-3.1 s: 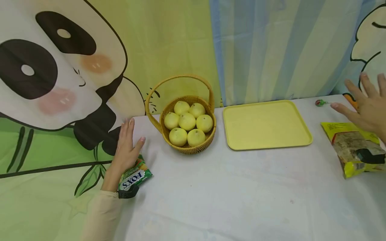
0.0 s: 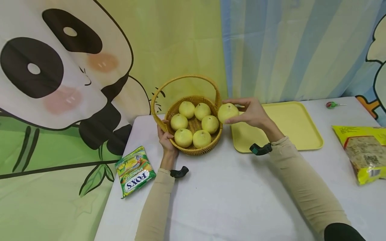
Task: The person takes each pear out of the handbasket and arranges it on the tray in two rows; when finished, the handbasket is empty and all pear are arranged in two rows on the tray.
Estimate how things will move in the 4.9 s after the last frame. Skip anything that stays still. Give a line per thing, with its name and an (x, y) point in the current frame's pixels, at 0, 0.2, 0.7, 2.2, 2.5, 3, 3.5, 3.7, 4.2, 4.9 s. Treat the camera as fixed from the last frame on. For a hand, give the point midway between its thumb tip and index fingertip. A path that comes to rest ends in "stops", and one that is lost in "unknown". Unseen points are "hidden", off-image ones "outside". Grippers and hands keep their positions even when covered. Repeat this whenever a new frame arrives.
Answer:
yellow pear: (228, 113) (239, 110) (240, 112) (238, 108) stops
yellow pear: (210, 124) (210, 124) (210, 124) (210, 124) (208, 124) (207, 125) (208, 125) (208, 124) (212, 119) (247, 104)
right hand: (224, 112) (234, 107) (236, 109) (207, 119) (201, 124) (201, 126) (205, 127) (206, 125) (207, 121) (242, 101)

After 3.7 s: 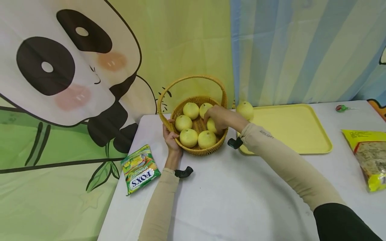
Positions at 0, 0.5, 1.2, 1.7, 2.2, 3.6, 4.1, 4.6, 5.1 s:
yellow pear: (213, 125) (218, 119) (254, 105) (266, 109) stops
yellow pear: (207, 139) (207, 139) (207, 139) (207, 139) (207, 139) (207, 139) (207, 139) (206, 139) (215, 130)
right hand: (211, 126) (212, 121) (248, 102) (260, 105) (258, 108) (219, 116) (197, 130) (197, 138) (209, 129)

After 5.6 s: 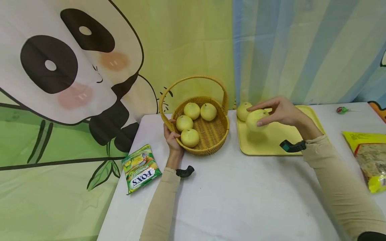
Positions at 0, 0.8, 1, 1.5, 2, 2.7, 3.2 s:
yellow pear: (258, 120) (290, 109) (288, 110) stops
right hand: (254, 117) (289, 103) (287, 104) (286, 102) (286, 91) (209, 113) (196, 104)

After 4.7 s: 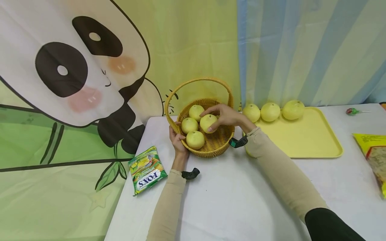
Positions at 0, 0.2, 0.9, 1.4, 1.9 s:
yellow pear: (209, 123) (212, 124) (241, 111) (278, 101) (315, 96)
right hand: (204, 122) (207, 123) (238, 108) (277, 97) (314, 90)

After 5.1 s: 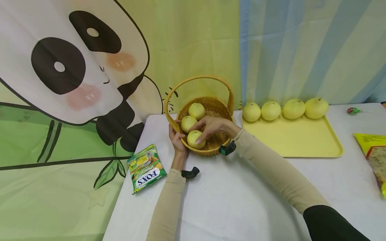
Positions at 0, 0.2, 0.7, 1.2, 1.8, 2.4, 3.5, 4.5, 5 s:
yellow pear: (196, 139) (197, 140) (203, 132) (226, 126) (254, 119) (256, 128) stops
right hand: (192, 137) (192, 140) (195, 133) (218, 123) (248, 116) (250, 125) (252, 124) (203, 120) (188, 119)

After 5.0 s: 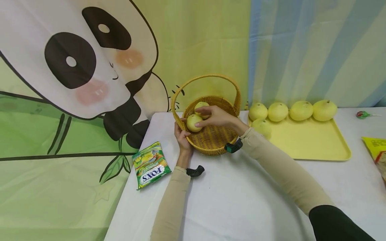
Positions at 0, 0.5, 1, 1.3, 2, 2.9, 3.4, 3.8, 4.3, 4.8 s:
yellow pear: (194, 123) (197, 127) (199, 130) (203, 125) (243, 113) (285, 124) (284, 129) stops
right hand: (194, 118) (191, 123) (194, 129) (197, 124) (237, 110) (280, 120) (279, 126) (280, 125) (263, 114) (214, 117)

